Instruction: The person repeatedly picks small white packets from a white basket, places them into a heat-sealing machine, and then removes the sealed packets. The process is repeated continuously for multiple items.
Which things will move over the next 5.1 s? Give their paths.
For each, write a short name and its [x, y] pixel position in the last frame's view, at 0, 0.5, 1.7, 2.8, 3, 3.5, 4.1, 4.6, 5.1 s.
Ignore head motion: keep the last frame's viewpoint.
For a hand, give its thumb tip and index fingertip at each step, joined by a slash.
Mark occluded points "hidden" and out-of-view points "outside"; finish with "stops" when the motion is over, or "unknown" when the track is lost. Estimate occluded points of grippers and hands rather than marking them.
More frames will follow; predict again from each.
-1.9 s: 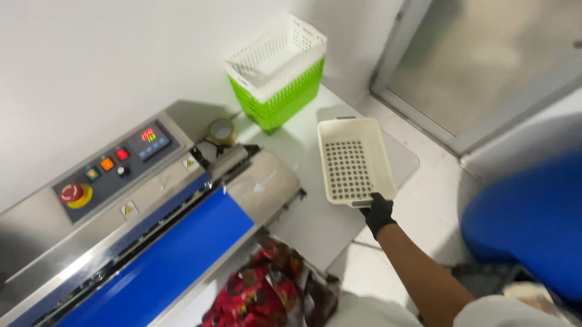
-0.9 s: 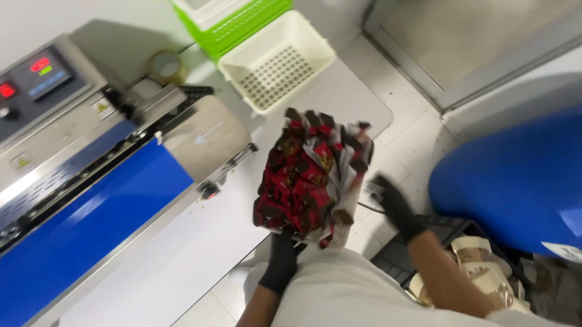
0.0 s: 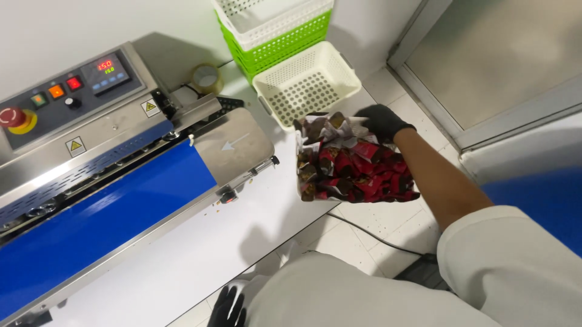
white and red packet: hidden [283, 128] [103, 82] [36, 167] [36, 167] [36, 167] [36, 167] hidden hidden
white and red packet: hidden hidden hidden hidden hidden [39, 13] [127, 111] outside outside
left hand: [225, 304]/[226, 287] [223, 237]/[216, 217] [191, 129]/[194, 135] [230, 133]/[222, 119] [228, 133]/[225, 120] [228, 118]/[222, 116] [179, 134]/[181, 137] [128, 193]/[124, 187] [259, 150]/[240, 120]
right hand: [362, 124]/[358, 120] [328, 119]/[329, 114] [204, 124]/[212, 125] [301, 104]/[303, 86] [304, 117]/[308, 114] [232, 112]/[236, 98] [200, 132]/[206, 133] [308, 120]/[312, 106] [252, 109]/[246, 103]

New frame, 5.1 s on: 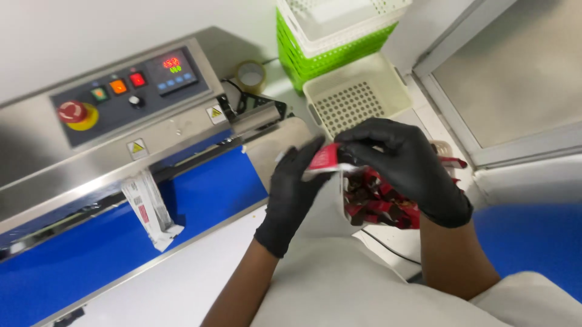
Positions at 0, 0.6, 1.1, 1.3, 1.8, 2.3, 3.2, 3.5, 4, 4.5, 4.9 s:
white and red packet: [327, 161] [189, 72] [201, 113] [201, 126] outside outside outside outside outside hidden hidden
white and red packet: hidden hidden hidden hidden [358, 141] [278, 145] [262, 196] [264, 237] [269, 247] [252, 164] [254, 140]
left hand: [334, 175]/[318, 141] [268, 139]/[263, 144] [229, 144]/[231, 147] [195, 165]/[199, 166] [265, 186]/[260, 168] [312, 154]/[297, 146] [300, 226]/[299, 198] [280, 254]/[278, 208] [286, 264]/[287, 236] [263, 152]/[251, 152] [257, 137]/[257, 142]
right hand: [349, 140]/[341, 132] [267, 147]/[268, 142] [249, 139]/[254, 137] [247, 141]/[249, 137] [364, 143]/[363, 142] [299, 175]/[296, 160] [292, 168]/[280, 162] [318, 212]/[302, 213] [329, 189]/[307, 207] [269, 197]/[264, 179] [265, 134]/[267, 133]

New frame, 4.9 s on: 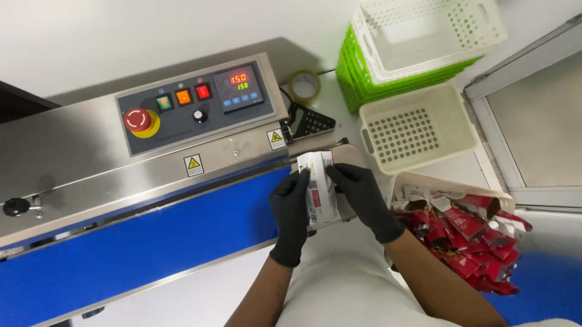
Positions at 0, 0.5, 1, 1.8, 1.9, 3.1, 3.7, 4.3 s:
white and red packet: [318, 188] [285, 189] [242, 207] [160, 264] [160, 264] hidden hidden hidden
white and red packet: hidden hidden hidden [322, 254] [325, 247] [271, 195] [229, 233] [229, 233]
white and red packet: hidden hidden hidden hidden hidden hidden [454, 239] [340, 253]
left hand: [311, 170]/[309, 173] [263, 167]/[263, 169] [260, 226]/[261, 214] [347, 213]/[336, 219] [345, 209]/[334, 215] [228, 187]/[219, 190] [324, 241]/[319, 218] [358, 228]/[339, 214]
right hand: [320, 169]/[321, 165] [292, 166]/[295, 164] [413, 211]/[411, 208] [324, 262]/[324, 247] [316, 257]/[316, 241] [306, 170]/[305, 164] [433, 218]/[434, 214] [370, 236]/[361, 212]

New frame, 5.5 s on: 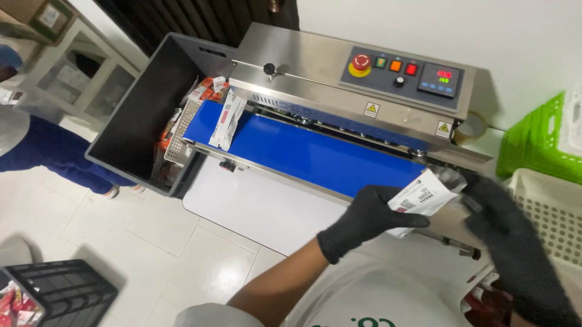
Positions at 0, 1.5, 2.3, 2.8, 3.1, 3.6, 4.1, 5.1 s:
white and red packet: [421, 200] [445, 148] [355, 129] [355, 129] [355, 129] [355, 129] hidden hidden
white and red packet: hidden hidden outside [492, 197] [462, 199] [419, 190] [385, 167] [385, 167]
left hand: [427, 225]/[413, 213] [401, 154]/[402, 157] [444, 213]/[448, 207] [510, 222]/[496, 196] [473, 184]/[461, 183] [423, 159]/[418, 163] [352, 179]/[355, 171] [483, 187]/[468, 180]
right hand: [461, 226]/[461, 183] [436, 168]/[438, 169] outside [465, 234]/[476, 210] [464, 205]/[466, 198] [439, 175]/[438, 177] [535, 287]/[544, 281] [451, 224]/[452, 212]

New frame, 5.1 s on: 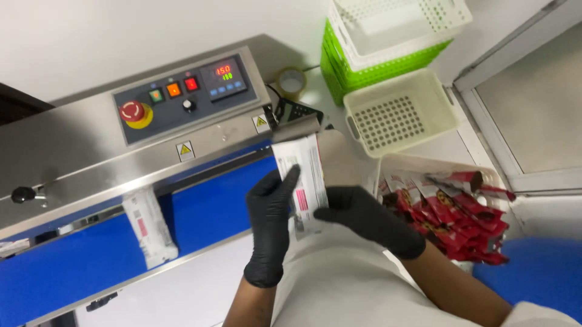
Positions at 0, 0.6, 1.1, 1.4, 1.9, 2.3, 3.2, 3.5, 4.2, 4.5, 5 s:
white and red packet: [302, 183] [296, 164] [247, 183] [228, 183] [185, 227] [185, 227] [185, 227] hidden hidden hidden hidden
white and red packet: hidden hidden hidden [410, 195] [402, 217] [321, 184] [267, 172] [73, 237] stops
white and red packet: hidden hidden hidden hidden hidden hidden hidden hidden hidden [375, 219] [318, 177]
left hand: [309, 168]/[297, 166] [278, 142]/[280, 151] [216, 197]/[211, 191] [238, 204]/[239, 197] [380, 218]/[373, 192] [318, 164]/[307, 156] [241, 165]/[245, 167] [210, 210]/[208, 203] [333, 221]/[327, 199] [382, 229]/[374, 201] [321, 165]/[313, 168]
right hand: [310, 215]/[306, 201] [295, 144]/[299, 144] [347, 162]/[344, 154] [400, 205]/[406, 196] [416, 197]/[411, 178] [322, 218]/[318, 202] [283, 149]/[285, 147] [374, 173]/[372, 163] [396, 206]/[393, 198] [396, 210]/[391, 195] [314, 211]/[316, 188]

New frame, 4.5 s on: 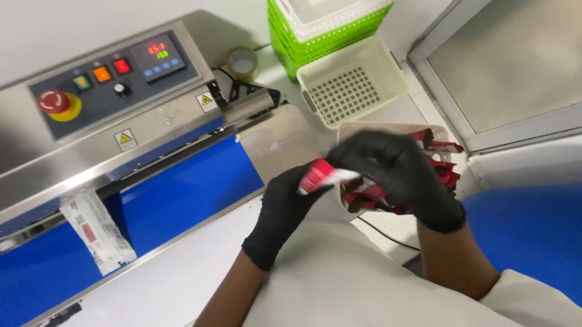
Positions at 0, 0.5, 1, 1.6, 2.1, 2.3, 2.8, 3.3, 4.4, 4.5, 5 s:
white and red packet: [323, 176] [267, 146] [254, 140] [203, 167] [146, 200] [146, 200] [146, 200] [56, 241] [160, 212] [236, 197] [282, 205]
left hand: [335, 188]/[324, 162] [269, 134]/[263, 138] [242, 120]/[244, 128] [179, 149]/[172, 148] [111, 267]/[113, 258] [94, 289]/[91, 276] outside [24, 265]/outside [162, 244]/[142, 241] [228, 236]/[211, 231] [256, 201]/[247, 189]
right hand: [340, 164]/[334, 150] [268, 182]/[270, 160] [254, 120]/[259, 121] [228, 133]/[231, 134] [306, 162]/[300, 160] [294, 176]/[286, 174] [257, 196]/[256, 193] [250, 200]/[251, 196] [258, 215]/[249, 204] [241, 211]/[229, 189] [281, 189]/[271, 181]

